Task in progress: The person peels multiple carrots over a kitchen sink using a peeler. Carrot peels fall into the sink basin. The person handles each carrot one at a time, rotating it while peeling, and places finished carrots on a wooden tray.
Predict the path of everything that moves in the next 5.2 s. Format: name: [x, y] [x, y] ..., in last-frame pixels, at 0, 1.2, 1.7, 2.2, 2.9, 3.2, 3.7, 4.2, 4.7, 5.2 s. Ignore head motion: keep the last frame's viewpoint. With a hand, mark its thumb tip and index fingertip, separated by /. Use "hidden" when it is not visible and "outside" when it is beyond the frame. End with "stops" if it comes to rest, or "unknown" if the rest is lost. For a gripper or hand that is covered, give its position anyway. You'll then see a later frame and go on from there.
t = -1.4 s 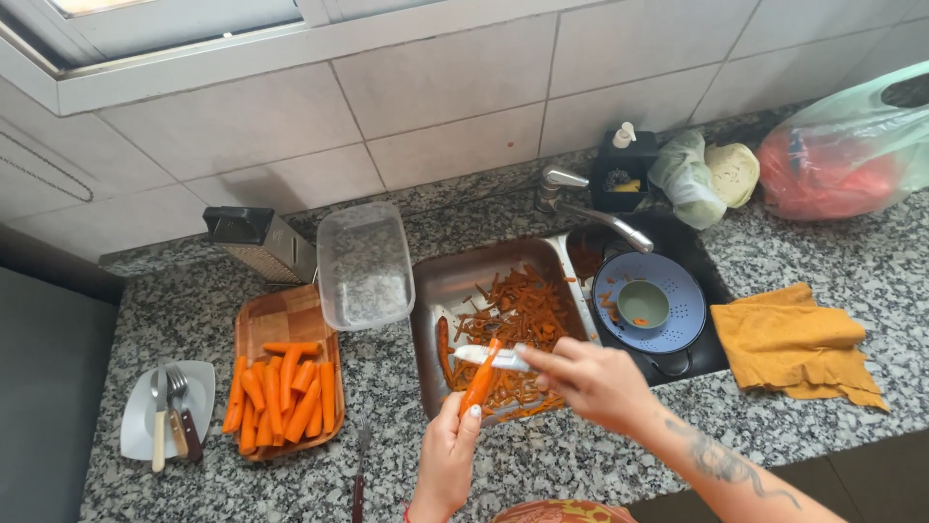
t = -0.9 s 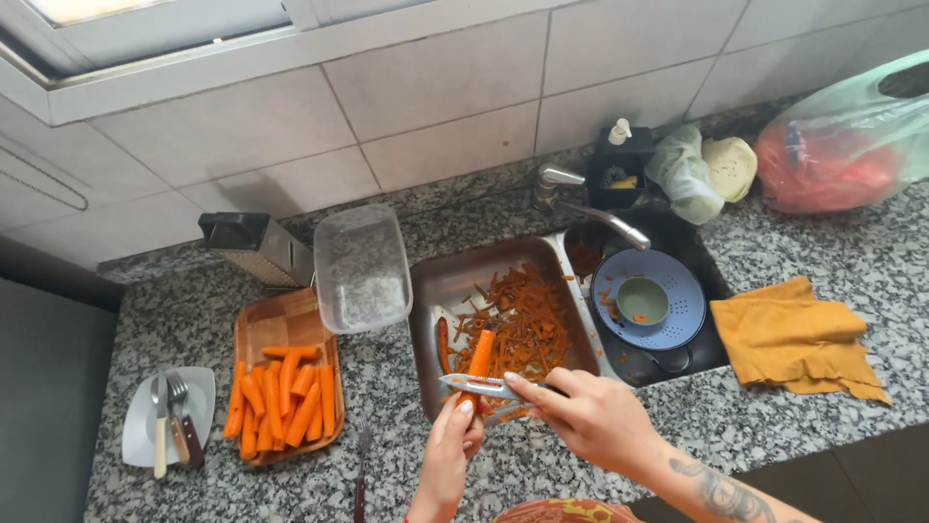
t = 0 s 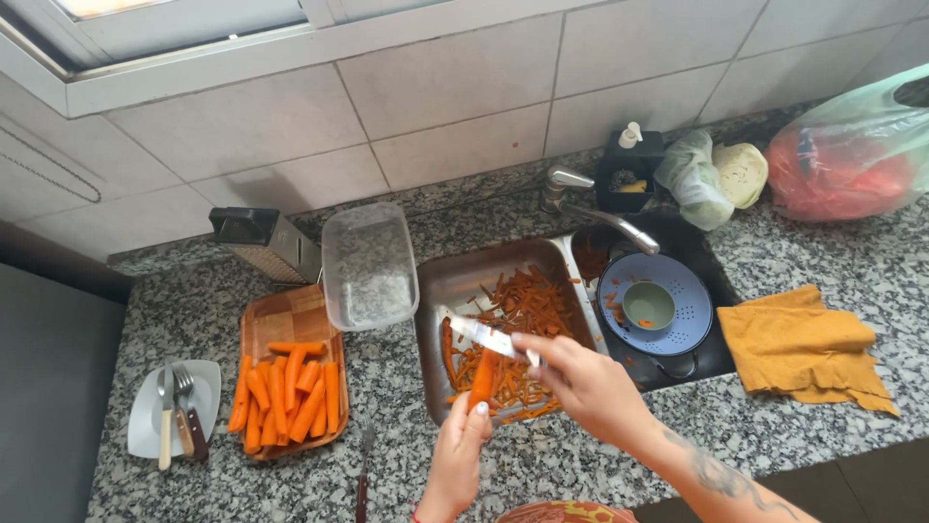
orange carrot: [482, 384] [497, 384] [508, 391] [509, 408] [510, 407] [507, 392] [491, 371] [465, 382] [482, 390] [494, 393]
black-handled peeler knife: [504, 344] [557, 324] [557, 354] [538, 379] [531, 384] [527, 360] [510, 339] [571, 330] [527, 383] [515, 408]
left hand: [481, 403]/[494, 415] [486, 404]/[504, 426] [476, 386]/[500, 400] [489, 395]/[513, 417] [486, 399]/[516, 410] [481, 389]/[511, 391] [472, 372]/[499, 365] [439, 359]/[483, 366] [481, 397]/[508, 394] [492, 417]/[515, 410]
right hand: [534, 370]/[516, 336] [556, 325]/[546, 314] [521, 401]/[527, 381] [531, 427]/[543, 399] [537, 421]/[545, 383] [534, 392]/[548, 365] [522, 355]/[527, 345] [565, 369]/[590, 336] [560, 411]/[540, 374] [555, 430]/[533, 404]

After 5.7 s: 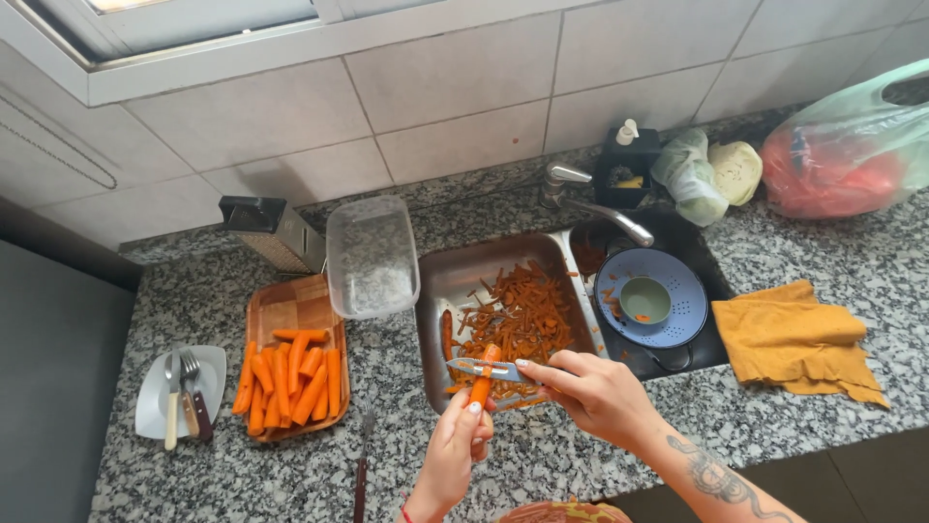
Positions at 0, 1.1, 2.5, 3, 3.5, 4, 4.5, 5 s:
orange carrot: [482, 384] [481, 365] [483, 370] [484, 370] [495, 375] stops
black-handled peeler knife: [508, 372] [511, 360] [522, 337] [556, 310] [555, 301] [506, 313] [551, 306] [541, 302]
left hand: [477, 399]/[497, 410] [469, 371]/[495, 391] [468, 373]/[496, 394] [467, 377]/[495, 398] [477, 383]/[503, 408] [488, 388]/[512, 399] [481, 389]/[502, 409] [478, 391]/[499, 406]
right hand: [547, 388]/[522, 362] [548, 380]/[523, 353] [555, 365]/[539, 329] [581, 337]/[565, 304] [574, 320]/[560, 297] [531, 339]/[518, 310] [576, 337]/[559, 306] [572, 333]/[553, 308]

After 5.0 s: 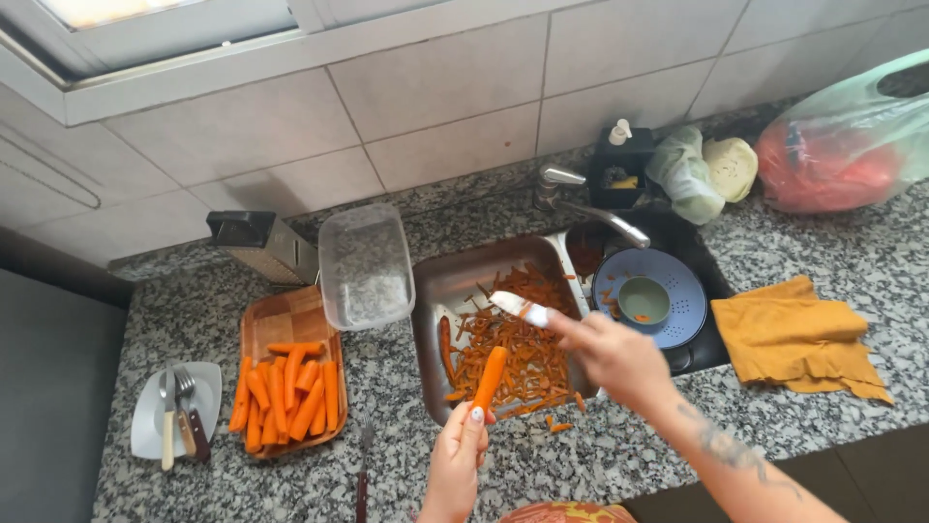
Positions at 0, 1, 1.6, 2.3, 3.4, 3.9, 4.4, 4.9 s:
orange carrot: [489, 384] [505, 401] [484, 381] [475, 376] [506, 400] [488, 378] [487, 384] [482, 388]
black-handled peeler knife: [536, 314] [522, 335] [511, 368] [528, 324] [515, 327] [520, 337] [545, 310] [510, 351]
left hand: [475, 407]/[497, 421] [491, 415]/[520, 434] [472, 403]/[497, 415] [462, 393]/[487, 411] [491, 406]/[528, 420] [472, 392]/[496, 414] stops
right hand: [569, 345]/[548, 319] [515, 359]/[500, 364] [545, 392]/[525, 356] [560, 351]/[545, 313] [508, 353]/[509, 360] [554, 365]/[535, 335] [574, 339]/[556, 306] [552, 377]/[528, 345]

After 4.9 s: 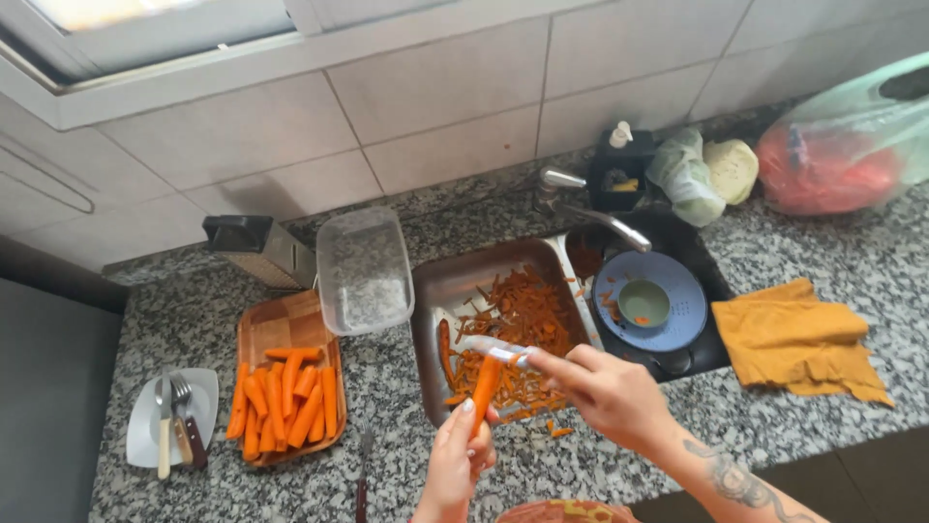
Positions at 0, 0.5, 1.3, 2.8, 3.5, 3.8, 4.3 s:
orange carrot: [485, 392] [486, 396] [522, 425] [470, 350] [328, 407] stops
black-handled peeler knife: [514, 354] [515, 350] [539, 394] [584, 407] [573, 370] [579, 363] [565, 322]
left hand: [469, 398]/[496, 416] [472, 403]/[499, 423] [502, 439]/[513, 419] [466, 367]/[476, 364] [329, 430]/[297, 422] [421, 380]/[418, 375] [456, 362]/[435, 351]
right hand: [556, 382]/[532, 349] [555, 379]/[533, 352] [547, 436]/[560, 407] [568, 405]/[569, 415] [577, 399]/[588, 380] [601, 391]/[592, 362] [575, 350]/[573, 339]

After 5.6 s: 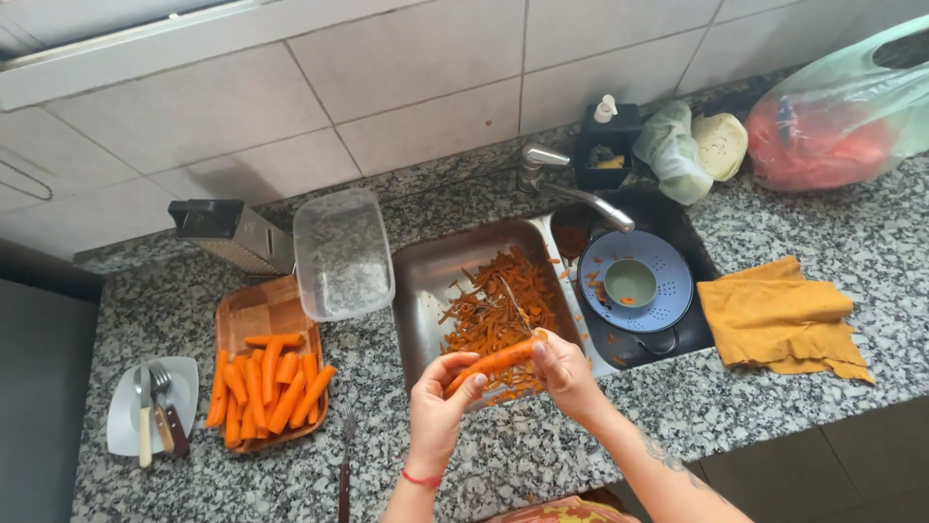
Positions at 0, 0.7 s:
black-handled peeler knife: [525, 320] [512, 333]
unpeeled tapered carrot: [493, 362] [468, 355]
left hand: [484, 378]/[474, 359] [490, 354]/[495, 340]
right hand: [532, 345]/[533, 362] [516, 335]/[526, 380]

